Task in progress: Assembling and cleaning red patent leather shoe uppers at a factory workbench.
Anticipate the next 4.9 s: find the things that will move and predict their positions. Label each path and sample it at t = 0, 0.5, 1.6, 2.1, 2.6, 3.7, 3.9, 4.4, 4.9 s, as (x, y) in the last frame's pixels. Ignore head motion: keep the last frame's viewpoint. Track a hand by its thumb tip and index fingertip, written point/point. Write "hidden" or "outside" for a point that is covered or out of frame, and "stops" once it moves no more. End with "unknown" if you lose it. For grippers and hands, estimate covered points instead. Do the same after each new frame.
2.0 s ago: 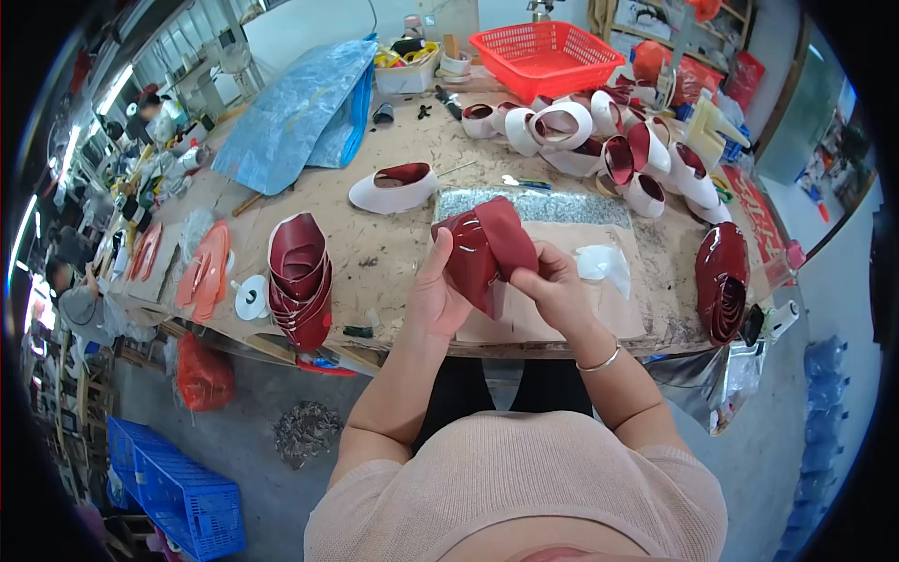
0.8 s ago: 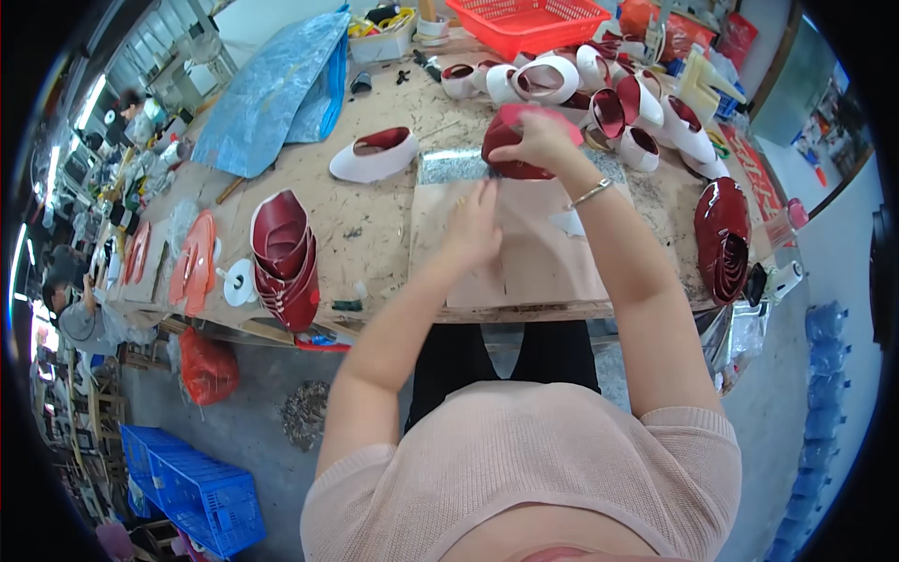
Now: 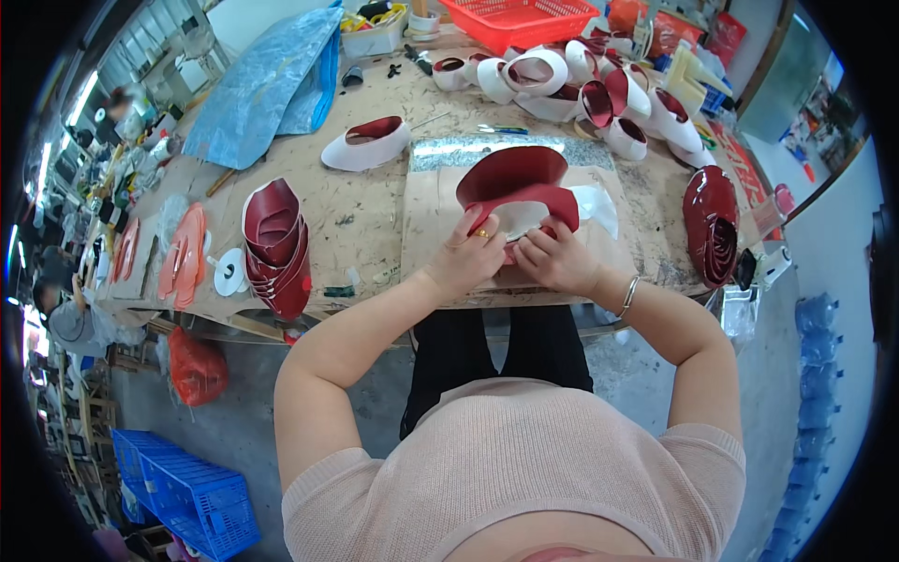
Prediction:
red patent leather shoe upper: (515, 194) (497, 191) (499, 181) (520, 188) (511, 194) (490, 195) (485, 194) (482, 196) (473, 195)
left hand: (489, 253)/(488, 249) (482, 248)/(480, 243) (505, 242)/(495, 238) (504, 241)/(502, 230) (480, 246)/(481, 232) (476, 246)/(474, 230) (474, 240)/(489, 223) (458, 243)/(456, 233) (462, 246)/(462, 233)
right hand: (530, 264)/(525, 252) (526, 254)/(526, 245) (523, 236)/(526, 226) (517, 273)/(516, 244) (511, 268)/(516, 240) (501, 267)/(503, 241) (494, 267)/(499, 241) (491, 267)/(495, 243) (477, 263)/(480, 242)

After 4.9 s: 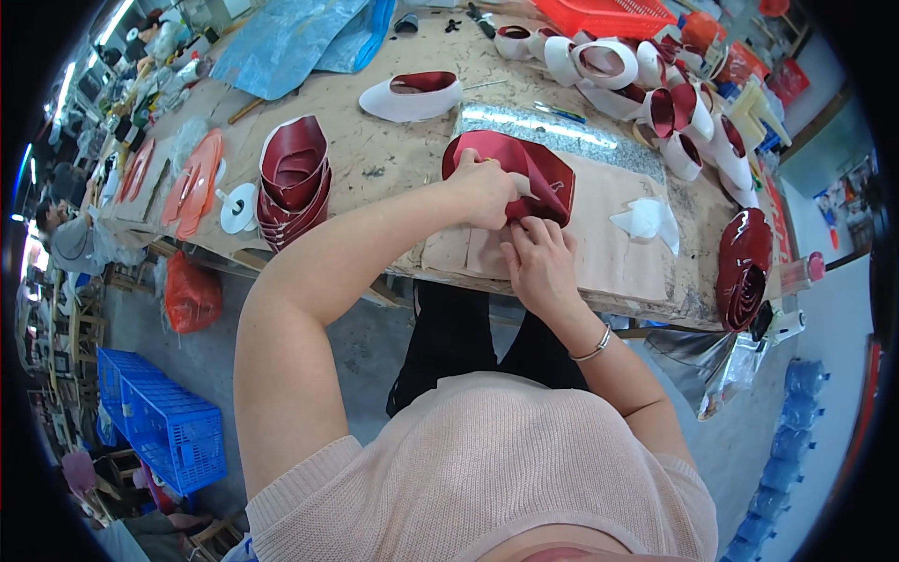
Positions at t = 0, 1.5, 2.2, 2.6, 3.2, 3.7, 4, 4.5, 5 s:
red patent leather shoe upper: (520, 174) (495, 180) (483, 179) (507, 178) (505, 149) (545, 162) (535, 157) (546, 179) (552, 175)
left hand: (495, 224)/(498, 211) (454, 207)/(452, 204) (498, 245)/(500, 204) (526, 245)/(524, 221) (524, 214)/(529, 204) (493, 230)/(500, 223) (509, 255)/(509, 224) (542, 290)/(523, 230) (550, 304)/(536, 231)
right hand: (510, 247)/(517, 226) (478, 247)/(487, 217) (536, 243)/(530, 214) (546, 262)/(544, 236) (559, 154)/(557, 146) (518, 229)/(528, 211) (521, 217)/(526, 204) (544, 219)/(541, 209) (541, 218)/(545, 210)

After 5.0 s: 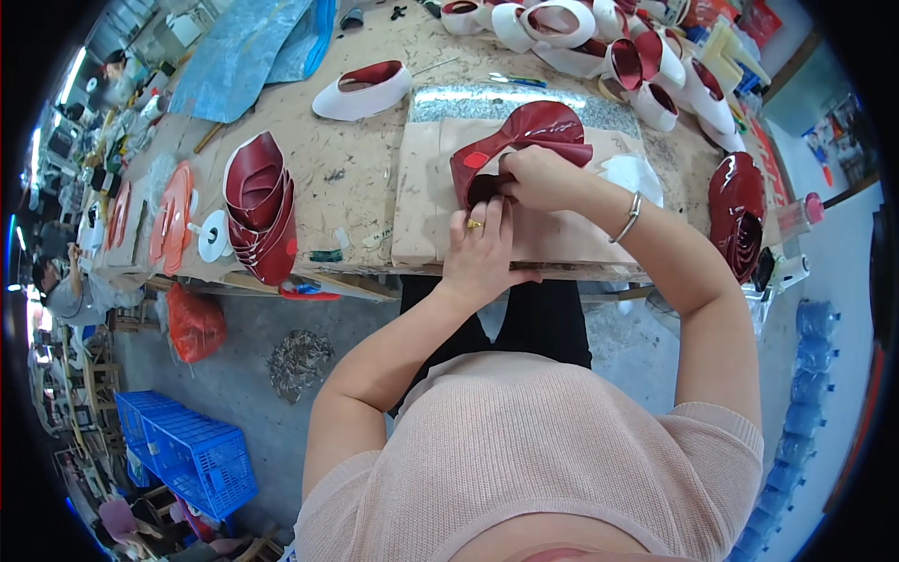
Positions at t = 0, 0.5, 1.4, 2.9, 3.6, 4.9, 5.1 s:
red patent leather shoe upper: (514, 146) (512, 161) (508, 165) (526, 158) (395, 152) (474, 134) (463, 131)
white cloth scrap: (632, 176) (632, 176) hidden (616, 125) (371, 72) (566, 123) (533, 106)
left hand: (534, 279)/(507, 207) (532, 279)/(507, 202) (552, 283)/(528, 198) (454, 219)/(459, 195) (435, 234)/(431, 198) (440, 215)/(445, 208) (443, 227)/(451, 217)
right hand: (510, 192)/(513, 183) (535, 182)/(541, 171) (562, 186)/(548, 181) (482, 235)/(478, 193) (459, 210)/(460, 198) (482, 215)/(475, 191) (468, 200)/(465, 187)

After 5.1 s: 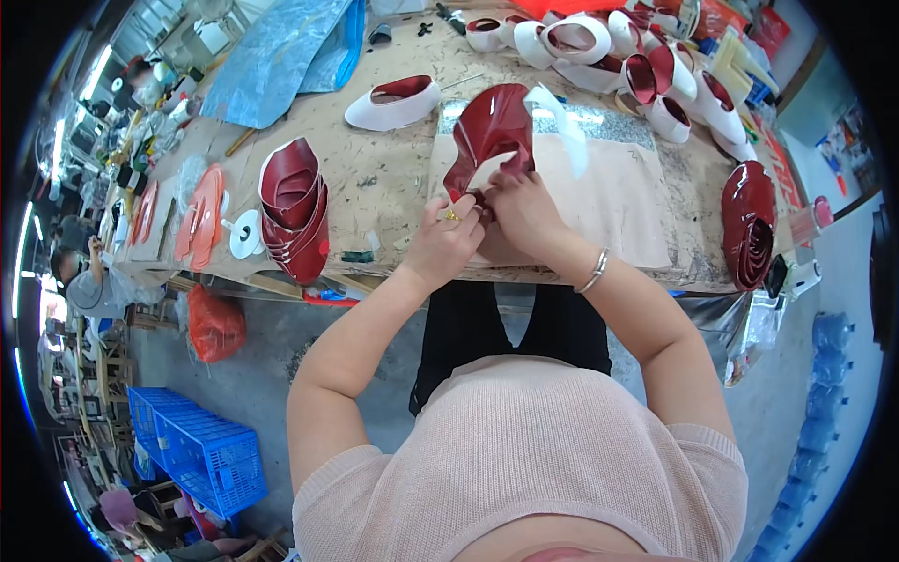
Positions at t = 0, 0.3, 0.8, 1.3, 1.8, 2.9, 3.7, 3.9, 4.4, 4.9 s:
red patent leather shoe upper: (490, 143) (472, 135) (460, 147) (503, 145) (524, 175) (506, 204) (521, 219) (537, 211) (547, 226) (545, 232)
white cloth scrap: (555, 119) (532, 105) (493, 112) (455, 80) (481, 134) hidden (598, 134) stops
left hand: (471, 233)/(479, 223) (471, 232)/(481, 220) (471, 234)/(482, 219) (508, 190)/(511, 183) (525, 195)/(528, 175) (493, 213)/(501, 194) (507, 223)/(511, 219) (524, 205)/(524, 198) (520, 195)/(523, 187) (523, 188)/(519, 177)
right hand: (495, 208)/(492, 196) (486, 200)/(484, 194) (484, 197)/(478, 183) (543, 182)/(526, 174) (558, 169)/(531, 173) (517, 255)/(522, 236) (616, 136)/(635, 130) (561, 208)/(567, 186) (573, 203)/(576, 192) (546, 212)/(535, 173)

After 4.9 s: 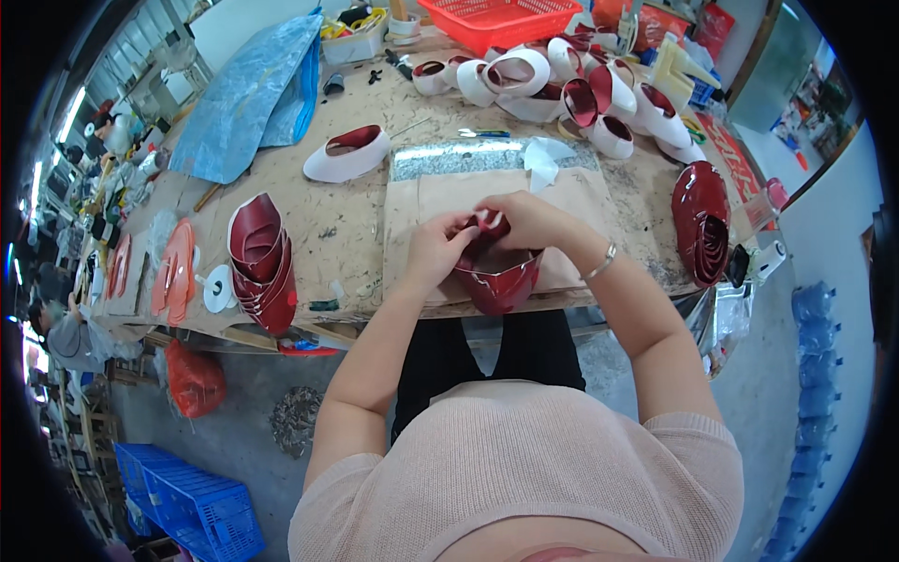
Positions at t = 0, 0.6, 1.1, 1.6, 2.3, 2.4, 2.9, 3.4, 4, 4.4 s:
red patent leather shoe upper: (497, 264) (492, 266) (498, 263) (494, 259) (489, 264) (488, 264) (501, 245) (497, 273) stops
left hand: (471, 226)/(467, 216) (482, 307)/(471, 277) (450, 246)/(450, 245) (472, 223)/(472, 221) (486, 298)/(468, 258) (491, 301)/(470, 257) (512, 289)/(484, 250) (464, 286)/(482, 261) (455, 277)/(476, 256) (466, 265)/(462, 237)
right hand: (496, 245)/(482, 210) (470, 241)/(478, 224) (485, 247)/(482, 232) (482, 263)/(479, 259) (472, 232)/(477, 223) (474, 234)/(479, 225) (506, 234)/(504, 217) (489, 233)/(498, 226) stops

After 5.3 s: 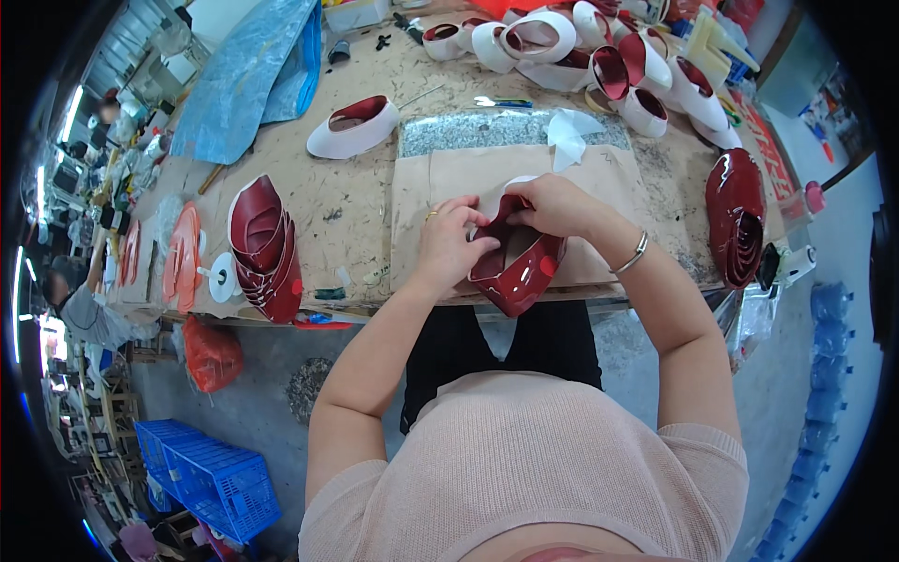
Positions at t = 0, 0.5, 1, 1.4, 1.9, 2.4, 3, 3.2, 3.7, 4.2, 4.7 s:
red patent leather shoe upper: (515, 253) (519, 259) (521, 257) (524, 260) (544, 251) (543, 250) (552, 246) (554, 245) (553, 250) (551, 252) (556, 247)
left hand: (487, 241)/(483, 222) (494, 245)/(488, 222) (485, 262)/(503, 238) (484, 256)/(511, 230) (511, 256)/(524, 237) (503, 265)/(523, 234) (516, 254)/(539, 227) (522, 254)/(539, 226) (528, 187)/(544, 184) (512, 256)/(536, 239) (526, 252)/(552, 226)
right hand: (516, 224)/(509, 207) (516, 232)/(517, 209) (512, 223)/(515, 208) (508, 212)/(519, 207) (555, 224)/(551, 202) (547, 218)/(555, 201) (568, 222)/(563, 189) (564, 227)/(560, 200) (564, 233)/(558, 226) (548, 216)/(554, 211) (579, 221)/(569, 185)

